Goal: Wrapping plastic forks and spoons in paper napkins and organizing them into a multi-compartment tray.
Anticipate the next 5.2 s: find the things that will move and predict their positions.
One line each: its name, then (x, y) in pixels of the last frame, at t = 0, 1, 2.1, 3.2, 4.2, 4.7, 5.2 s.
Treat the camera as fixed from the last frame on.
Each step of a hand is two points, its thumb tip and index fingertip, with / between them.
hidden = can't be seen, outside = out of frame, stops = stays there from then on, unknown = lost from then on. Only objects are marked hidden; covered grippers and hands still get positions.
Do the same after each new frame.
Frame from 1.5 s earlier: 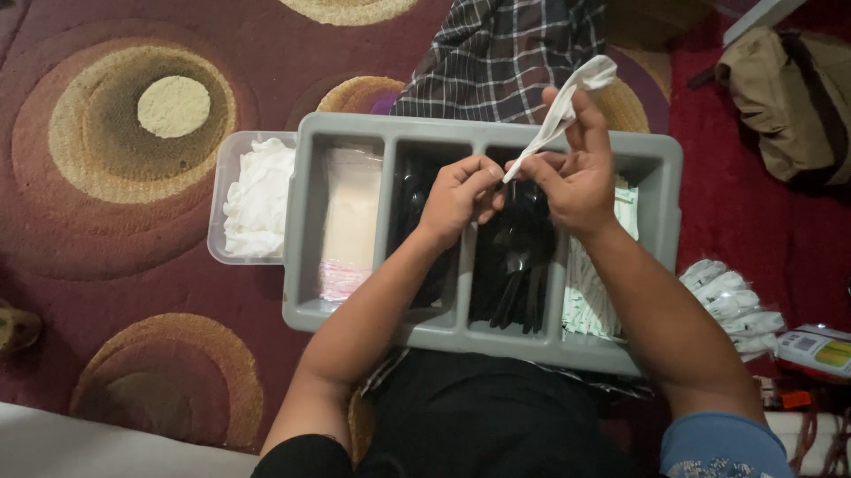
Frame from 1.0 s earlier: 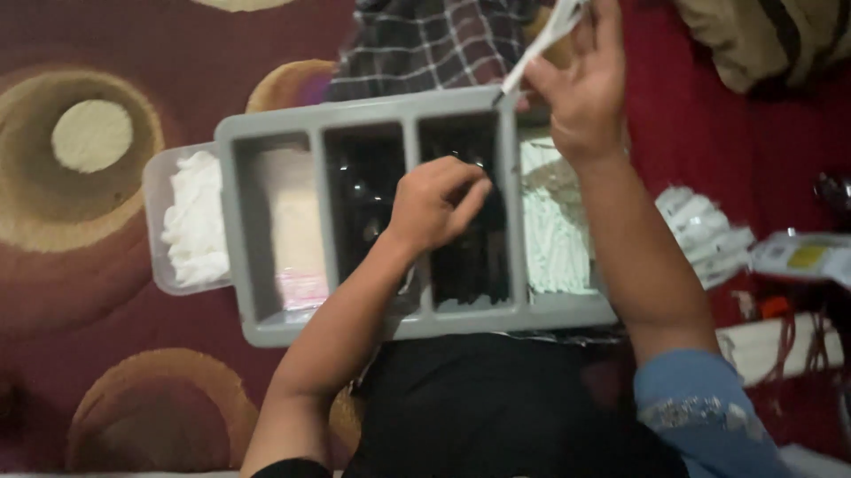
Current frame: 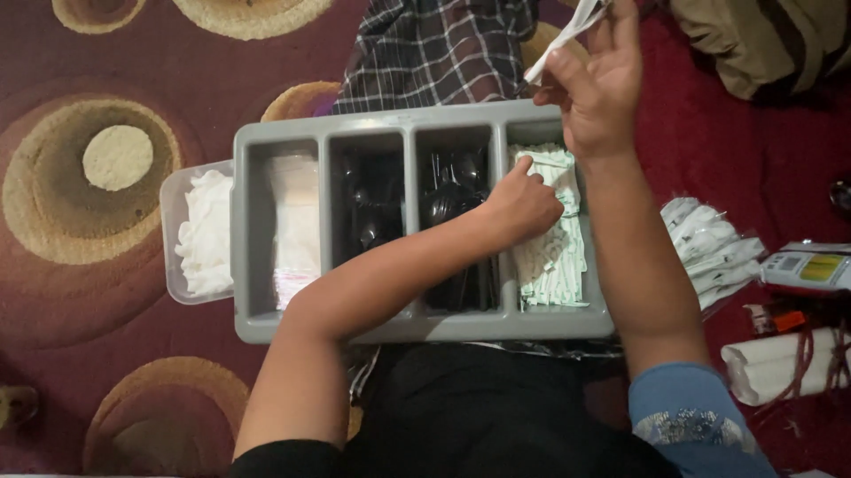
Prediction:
napkin-wrapped plastic cutlery: (569, 33) (554, 38) (477, 80) (490, 73) (533, 53) (540, 86) (522, 90)
green-and-white toothpick packet: hidden (500, 149) (465, 114) hidden hidden hidden hidden
left hand: (546, 208)/(537, 213) (471, 168)/(477, 161) (446, 157)/(444, 162) (453, 158)/(453, 157) (326, 155)/(321, 151) (301, 193)/(280, 167) (293, 187)/(297, 182)
right hand: (557, 60)/outside (535, 81)/outside (467, 143)/(478, 62) (478, 127)/(500, 46) (523, 108)/(549, 24) (550, 84)/(540, 96) (529, 91)/(519, 107)

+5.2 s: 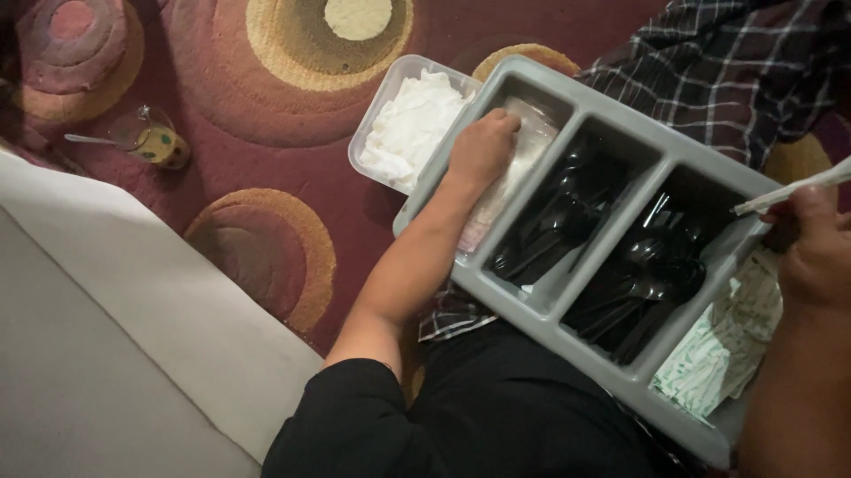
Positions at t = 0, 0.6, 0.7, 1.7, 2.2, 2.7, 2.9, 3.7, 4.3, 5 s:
napkin-wrapped plastic cutlery: (804, 187) (837, 169) (847, 166) outside (816, 185) (799, 182) outside outside (686, 195) (667, 200)
clear plastic sleeve: (512, 166) (511, 162) (515, 156) (766, 163) (740, 169) (714, 180) (719, 201) (713, 188) (658, 95) (678, 116)
left hand: (508, 135)/(513, 134) (509, 116)/(519, 105) (506, 114)/(511, 100) (766, 151)/(781, 96) (731, 153)/(730, 121) (716, 128)/(707, 101) (720, 201)/(710, 167) (703, 200)/(705, 204) (667, 111)/(666, 108) (685, 131)/(680, 125)
right hand: (814, 193)/(784, 200) (788, 208)/outside (788, 211)/outside (810, 233)/outside (738, 233)/outside (731, 226)/(840, 168) (815, 202)/outside (781, 210)/outside (668, 238)/(701, 172) (655, 242)/(669, 180)

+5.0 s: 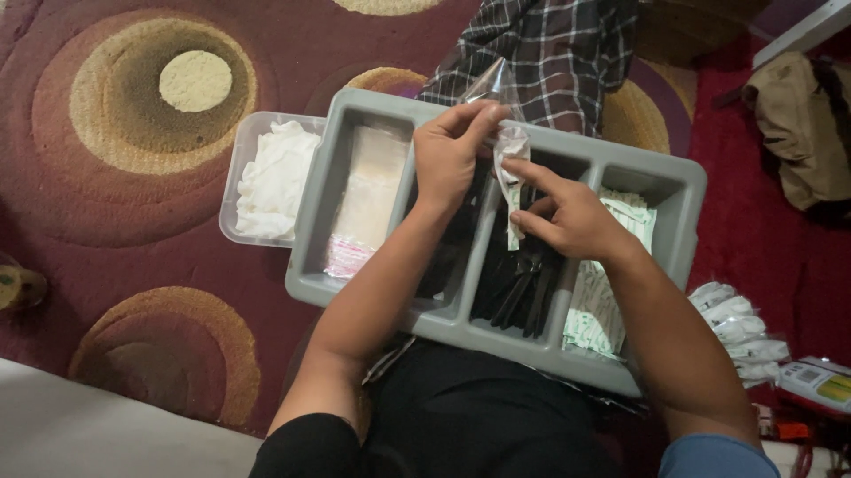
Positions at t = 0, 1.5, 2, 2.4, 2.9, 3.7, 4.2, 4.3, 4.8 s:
napkin-wrapped plastic cutlery: (511, 175) (526, 163) (527, 158) (527, 158) (510, 132) (504, 117) (499, 114) (495, 113) (496, 101)
green-and-white toothpick packet: (513, 212) (533, 200) (538, 199) (536, 196) (524, 168) (523, 147) (520, 147) (517, 145) (518, 136)
clear plastic sleeve: (489, 100) (498, 116) (482, 90) (508, 90) (495, 98) (491, 97) (492, 100) (489, 100) (498, 110)
left hand: (500, 112)/(495, 106) (518, 148)/(515, 138) (525, 175)/(517, 175) (540, 168)/(526, 161) (535, 149)/(516, 153) (541, 155)/(523, 149) (531, 150)/(519, 153) (526, 148)/(513, 154) (533, 157)/(521, 156)
right hand: (515, 216)/(505, 157) (539, 202)/(557, 147) (541, 198)/(559, 143) (545, 195)/(560, 135) (530, 196)/(542, 141) (542, 186)/(538, 191) (541, 193)/(536, 188) (538, 198)/(536, 179) (538, 188)/(547, 151)

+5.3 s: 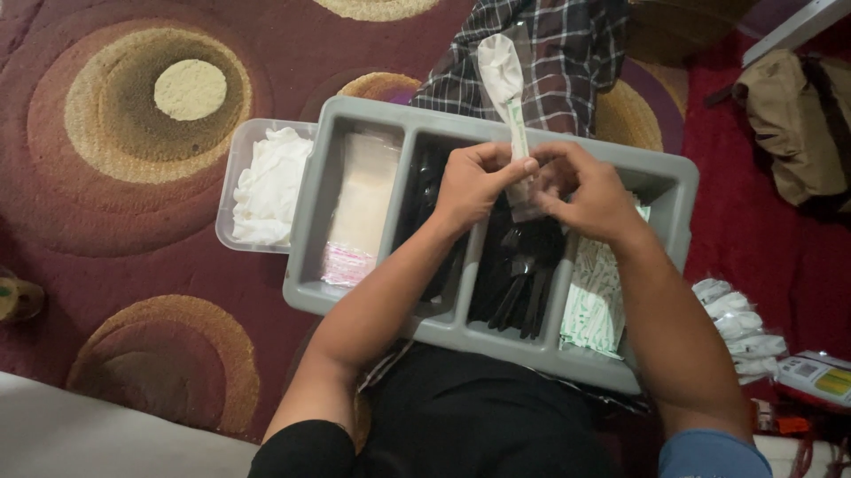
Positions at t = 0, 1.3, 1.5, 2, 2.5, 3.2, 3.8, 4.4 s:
napkin-wrapped plastic cutlery: (508, 93) (574, 192) (578, 206) (580, 214) (551, 133) (559, 134) (620, 108) (752, 149)
green-and-white toothpick packet: (517, 130) (551, 220) (554, 231) (555, 236) (544, 162) (549, 166) (598, 141) hidden
clear plastic sleeve: (513, 122) (564, 205) (567, 218) (567, 223) (544, 159) (552, 160) (604, 129) (741, 157)
left hand: (538, 167)/(528, 161) (533, 253)/(534, 246) (528, 266)/(530, 259) (525, 265)/(526, 261) (539, 200)/(530, 198) (544, 207)/(537, 207) (521, 164)/(522, 164) (503, 183)/(495, 133)
right hand: (538, 198)/(536, 153) (666, 117)/(646, 127) (621, 139)/(597, 154) (624, 140)/(615, 150) (593, 163)/(585, 131) (575, 179)/(563, 145) (622, 141)/(621, 105) (804, 152)/(801, 143)

